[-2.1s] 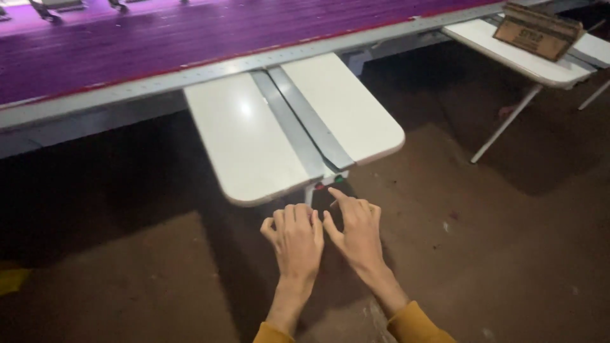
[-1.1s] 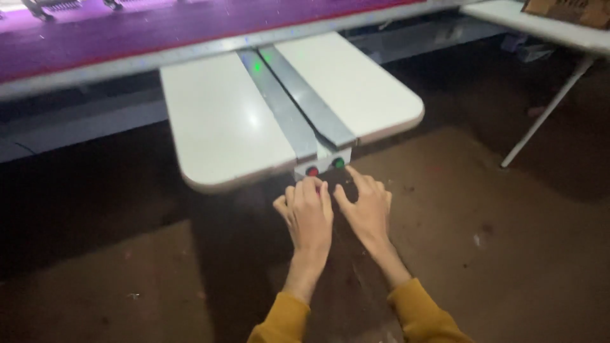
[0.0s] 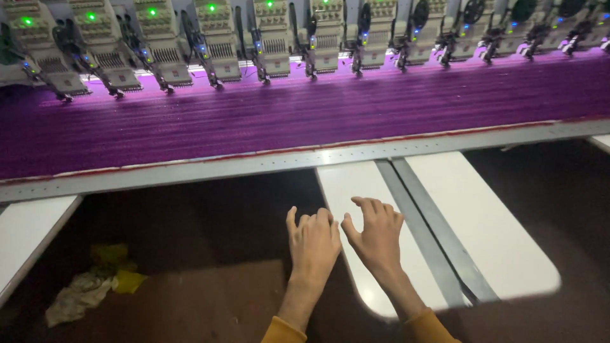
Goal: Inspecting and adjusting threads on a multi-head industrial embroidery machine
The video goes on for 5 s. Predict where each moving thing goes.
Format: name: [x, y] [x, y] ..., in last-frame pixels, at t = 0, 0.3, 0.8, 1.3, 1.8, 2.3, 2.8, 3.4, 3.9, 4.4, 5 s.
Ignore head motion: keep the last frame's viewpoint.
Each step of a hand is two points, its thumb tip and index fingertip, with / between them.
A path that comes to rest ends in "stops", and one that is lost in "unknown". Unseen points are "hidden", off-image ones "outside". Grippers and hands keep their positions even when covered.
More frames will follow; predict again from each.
left hand: [336, 222]/[331, 221] [299, 151]/[295, 152] [272, 98]/[267, 96] [265, 72]/[262, 72] [269, 78]/[268, 78] [268, 80]/[268, 79] [267, 80]/[267, 80] [267, 81]/[267, 80] [268, 82]/[268, 81] [270, 85]/[274, 83] [275, 84]/[277, 82]
right hand: [347, 216]/[353, 201] [303, 149]/[308, 139] [273, 98]/[277, 93] [267, 73]/[270, 74] [277, 78]/[277, 79] [277, 83]/[282, 84] [278, 84]/[283, 84] [277, 83]/[282, 83] [275, 82]/[278, 80] [270, 92]/[273, 88] [276, 76]/[275, 79]

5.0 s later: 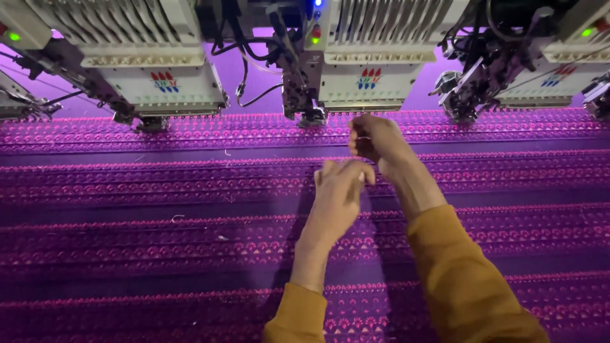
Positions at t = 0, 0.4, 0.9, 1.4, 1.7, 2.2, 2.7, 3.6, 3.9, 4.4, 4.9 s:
thin embroidery thread: [360, 141] [341, 132] [341, 111] hidden hidden hidden hidden hidden hidden hidden hidden
thin embroidery thread: hidden hidden hidden hidden hidden [412, 105] [411, 111] [437, 132] [425, 121] [417, 103] hidden
left hand: [359, 184]/[374, 185] [337, 161]/[347, 158] [341, 162]/[350, 159] [357, 170]/[371, 163] [393, 138]/[406, 132] [387, 129]/[399, 124] [388, 131]/[400, 128] [429, 147]/[434, 159] [423, 143]/[432, 151] [410, 137]/[420, 144] [435, 144]/[440, 151]
right hand: [354, 120]/[348, 127] [351, 100]/[342, 102] [344, 106]/[338, 110] [465, 165]/[464, 156] [431, 128]/[448, 126] [415, 110]/[426, 109] [413, 117]/[421, 118] [449, 121]/[442, 124] [429, 108]/[428, 112] [422, 97]/[419, 104] [455, 160]/[440, 156]

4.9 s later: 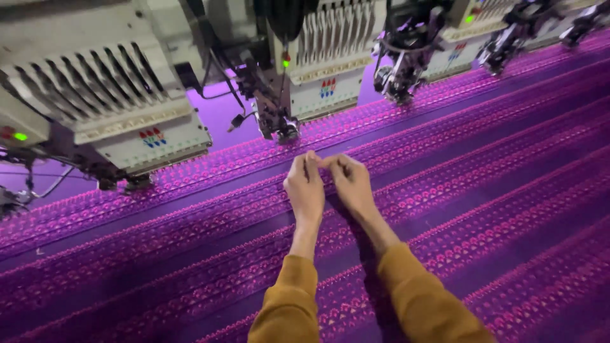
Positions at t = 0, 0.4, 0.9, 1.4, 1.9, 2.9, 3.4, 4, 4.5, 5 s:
left hand: [309, 156]/[318, 161] [367, 176]/[373, 176] outside unknown
right hand: [332, 164]/[319, 165] [366, 178]/[353, 166] outside unknown

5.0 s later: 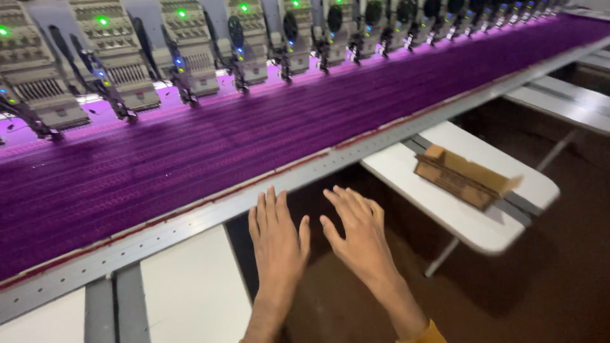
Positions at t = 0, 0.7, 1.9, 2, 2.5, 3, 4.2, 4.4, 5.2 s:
left hand: [304, 218]/[283, 192] [336, 144]/[318, 131] [272, 99]/[266, 94] [271, 103]/[264, 99] [262, 96]/[256, 93] [262, 96]/[259, 92] [260, 97]/[254, 94] [260, 98]/[255, 95] [261, 78]/[252, 72]
right hand: [324, 221]/[326, 193] [347, 144]/[343, 131] [275, 96]/[275, 92] [273, 101]/[273, 96] [263, 95]/[263, 91] [264, 94]/[263, 91] [263, 94]/[261, 91] [263, 97]/[261, 93] [263, 77]/[262, 71]

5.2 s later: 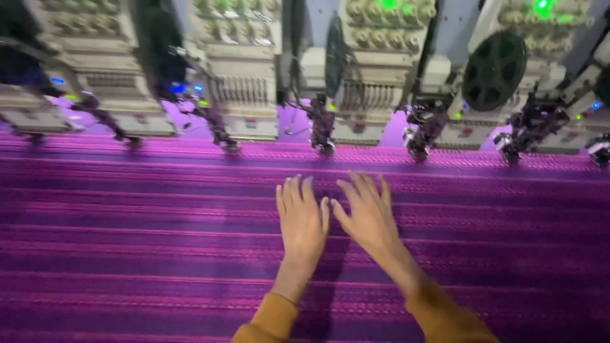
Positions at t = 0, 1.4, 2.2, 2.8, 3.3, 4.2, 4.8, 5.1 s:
left hand: [327, 202]/[310, 179] [141, 225]/[153, 223] [162, 103]/[170, 102] [159, 109]/[168, 112] [159, 130]/[152, 122] [314, 105]/[308, 93] [333, 101]/[332, 100] [337, 104]/[336, 102]
right hand: [333, 201]/[339, 181] [146, 220]/[150, 209] [121, 69]/[130, 70] [119, 63]/[128, 65] [157, 111]/[170, 115] [326, 88]/[338, 82] [337, 61]/[345, 63] [343, 74]/[348, 72]

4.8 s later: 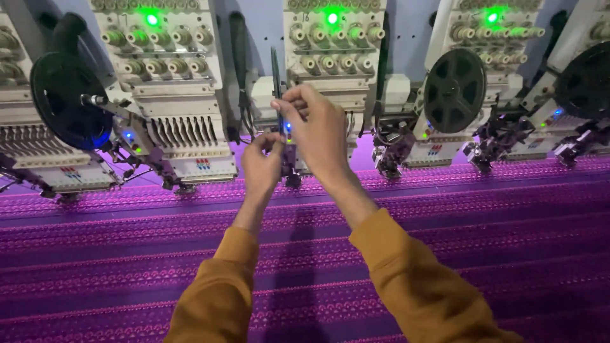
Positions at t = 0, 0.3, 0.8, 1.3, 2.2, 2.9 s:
left hand: [284, 139]/[284, 138] [288, 144]/[287, 141] [357, 190]/[358, 188] [448, 162]/[442, 154] [466, 163]/[449, 151] outside
right hand: [271, 103]/[283, 104] [280, 117]/[288, 114] [445, 168]/[446, 163] [516, 148]/[517, 143] [500, 144]/[501, 143] outside

